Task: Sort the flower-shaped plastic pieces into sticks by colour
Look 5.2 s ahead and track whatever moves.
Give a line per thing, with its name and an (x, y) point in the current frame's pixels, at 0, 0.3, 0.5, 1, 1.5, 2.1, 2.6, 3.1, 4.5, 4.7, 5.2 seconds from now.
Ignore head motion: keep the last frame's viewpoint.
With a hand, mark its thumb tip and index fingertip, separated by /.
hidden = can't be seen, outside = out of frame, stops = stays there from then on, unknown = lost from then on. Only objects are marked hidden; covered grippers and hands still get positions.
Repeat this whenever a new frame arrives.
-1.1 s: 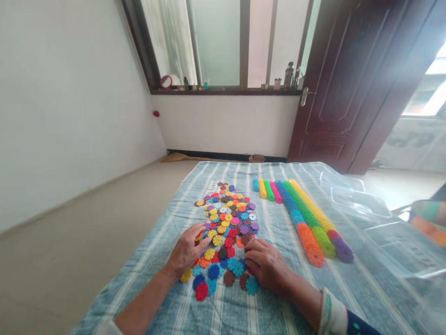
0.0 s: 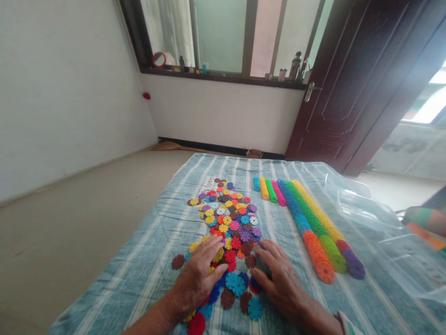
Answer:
left hand: (223, 265)/(226, 244) (228, 269)/(235, 247) (234, 270)/(242, 248) (219, 247)/(223, 236) (221, 250)/(228, 244) (231, 271)/(237, 243) (227, 264)/(235, 251) (227, 259)/(235, 252) stops
right hand: (254, 271)/(252, 255) (253, 279)/(249, 263) (254, 281)/(249, 269) (260, 270)/(251, 268) (260, 268)/(252, 268) (258, 266)/(252, 269) stops

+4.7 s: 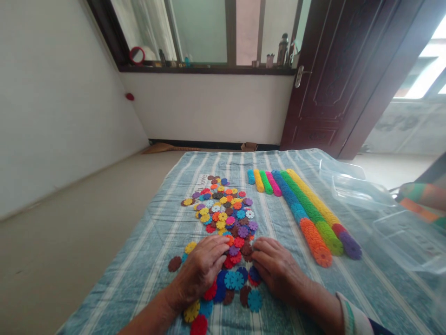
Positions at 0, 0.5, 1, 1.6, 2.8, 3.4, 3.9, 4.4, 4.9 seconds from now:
dark purple flower-shaped plastic piece: hidden hidden hidden hidden (257, 245) (261, 244) (261, 249) (266, 239) (266, 239)
left hand: (224, 255)/(232, 249) (223, 255)/(233, 251) (222, 253)/(231, 249) (217, 246)/(224, 244) (216, 243)/(221, 246) (238, 265)/(247, 252) (230, 256)/(235, 252) (221, 241)/(227, 235) (232, 220)/(230, 227)
right hand: (255, 260)/(249, 265) (254, 260)/(249, 265) (255, 260)/(250, 265) (255, 261)/(249, 265) (259, 251)/(257, 246) (263, 242)/(265, 247) (264, 248)/(267, 252) (266, 237)/(270, 242) (266, 238)/(269, 242)

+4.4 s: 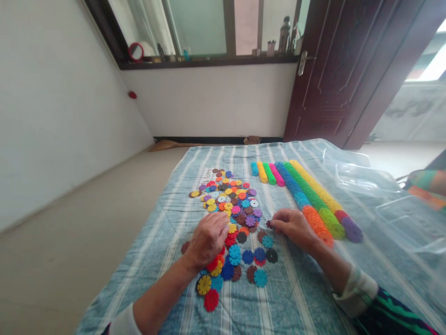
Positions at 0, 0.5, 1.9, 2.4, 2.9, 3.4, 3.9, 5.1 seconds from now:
pink flower-shaped plastic piece: (236, 209) (236, 210) (237, 203) (269, 181) (271, 177) (270, 179) (271, 180) hidden
left hand: (227, 227)/(232, 222) (236, 209)/(234, 215) (235, 202)/(235, 207) (267, 179)/(270, 183) (269, 177)/(272, 180) (270, 180)/(268, 180) (268, 179)/(266, 180) (228, 220)/(230, 223)
right hand: (269, 223)/(273, 227) (269, 223)/(272, 228) (266, 222)/(267, 225) (265, 222)/(265, 223) (265, 222)/(263, 222) (265, 222)/(264, 223) (265, 222)/(264, 224) (267, 226)/(270, 229)

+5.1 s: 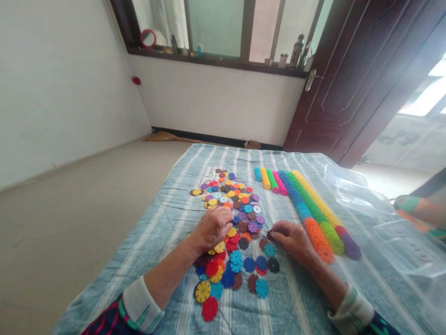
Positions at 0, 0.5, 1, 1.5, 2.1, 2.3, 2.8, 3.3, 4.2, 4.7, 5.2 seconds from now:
dark purple flower-shaped plastic piece: (269, 234) (269, 234) (268, 233) (268, 233) (269, 234) (267, 236) (242, 225) (244, 224) (247, 222) (247, 223) (278, 193)
right hand: (271, 234)/(272, 237) (270, 233)/(271, 235) (270, 232)/(270, 234) (270, 232)/(270, 235) (270, 235)/(268, 235) (269, 237)/(266, 238) (247, 229)/(241, 232) (248, 229)/(242, 228) (249, 224)/(248, 223) (250, 225)/(253, 224) (277, 194)/(281, 196)

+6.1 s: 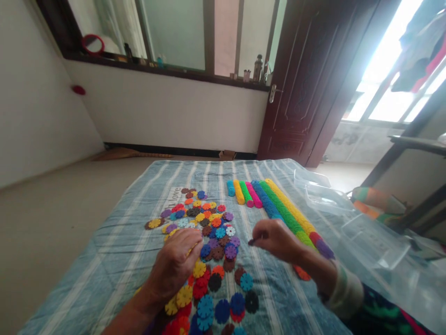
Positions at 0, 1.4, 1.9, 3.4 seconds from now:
dark purple flower-shaped plastic piece: (251, 242) (244, 267) (244, 268) (249, 273)
left hand: (200, 241)/(204, 245) (258, 205)/(253, 207) (255, 204)/(253, 205) (161, 255)/(163, 261)
right hand: (250, 243)/(254, 243) (252, 275)/(246, 270) (251, 273)/(245, 269) (255, 276)/(255, 276)

